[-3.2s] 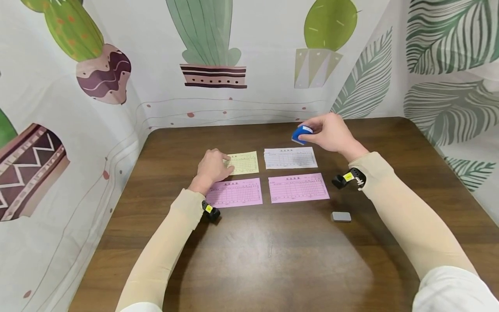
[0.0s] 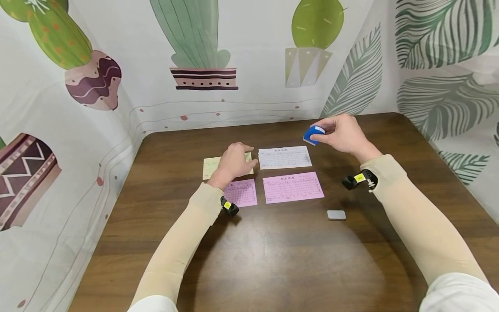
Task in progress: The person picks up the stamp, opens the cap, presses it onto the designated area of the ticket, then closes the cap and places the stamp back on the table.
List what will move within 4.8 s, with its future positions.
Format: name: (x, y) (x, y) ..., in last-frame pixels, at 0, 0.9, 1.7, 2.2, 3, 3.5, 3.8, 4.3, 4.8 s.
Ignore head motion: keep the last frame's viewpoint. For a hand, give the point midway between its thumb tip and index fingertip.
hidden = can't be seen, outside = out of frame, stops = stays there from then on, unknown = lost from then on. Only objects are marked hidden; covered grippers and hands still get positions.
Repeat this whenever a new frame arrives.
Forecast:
blue stamp: (314, 135) (316, 135) (318, 137) (318, 140) (308, 151) (306, 157) stops
left hand: (256, 155) (266, 155) (275, 159) (273, 165) (275, 160) stops
right hand: (314, 133) (315, 132) (318, 134) (318, 138) (306, 152) (304, 157) stops

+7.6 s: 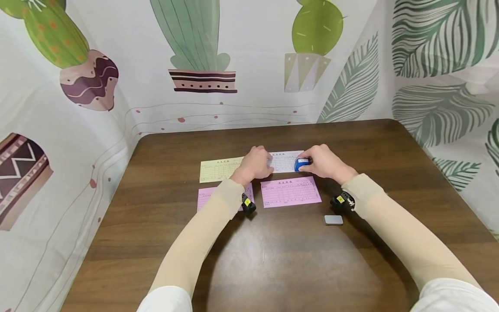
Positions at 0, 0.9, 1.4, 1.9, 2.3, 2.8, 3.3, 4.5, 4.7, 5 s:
blue stamp: (302, 165) (302, 165) (302, 165) (302, 165) (303, 162) (309, 156) (313, 153) (318, 150) stops
right hand: (300, 166) (300, 166) (300, 166) (301, 166) (302, 164) (308, 158) (311, 155) (316, 151) stops

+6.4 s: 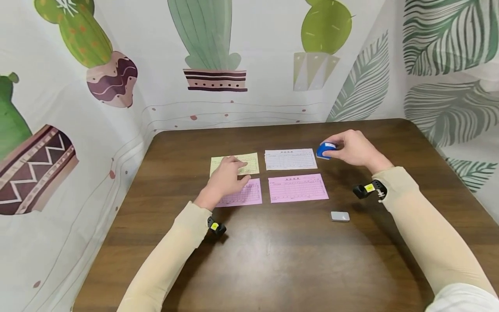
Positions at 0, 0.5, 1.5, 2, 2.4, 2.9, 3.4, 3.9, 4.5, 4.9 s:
blue stamp: (326, 151) (323, 149) (320, 149) (317, 148) (317, 150) (315, 154) (307, 152) (279, 162) (251, 187) (249, 188)
left hand: (249, 170) (240, 173) (229, 185) (228, 188) (229, 190) stops
right hand: (325, 151) (323, 149) (319, 149) (316, 149) (315, 150) (313, 154) (306, 154) (277, 164) (247, 189) (245, 192)

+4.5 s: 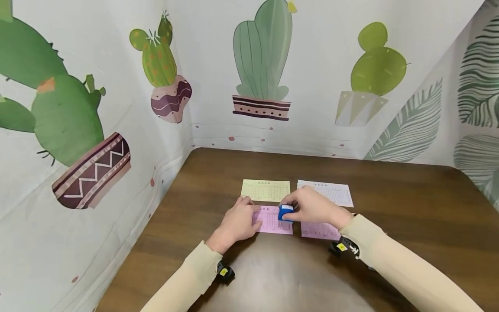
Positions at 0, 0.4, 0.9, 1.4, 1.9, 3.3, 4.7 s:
blue stamp: (286, 212) (284, 214) (284, 217) (284, 221) stops
right hand: (282, 214) (280, 217) (279, 220) (280, 224) (281, 227) stops

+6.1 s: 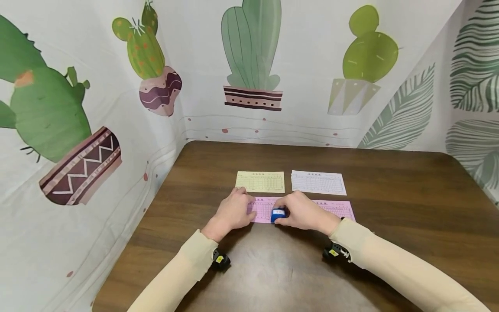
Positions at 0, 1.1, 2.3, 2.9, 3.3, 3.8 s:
blue stamp: (278, 216) (279, 206) (294, 192) (306, 185) (311, 182) (316, 181)
left hand: (255, 209) (256, 209) (255, 204) (284, 203) (300, 206) (313, 214)
right hand: (274, 220) (275, 211) (290, 196) (304, 189) (309, 186) (313, 184)

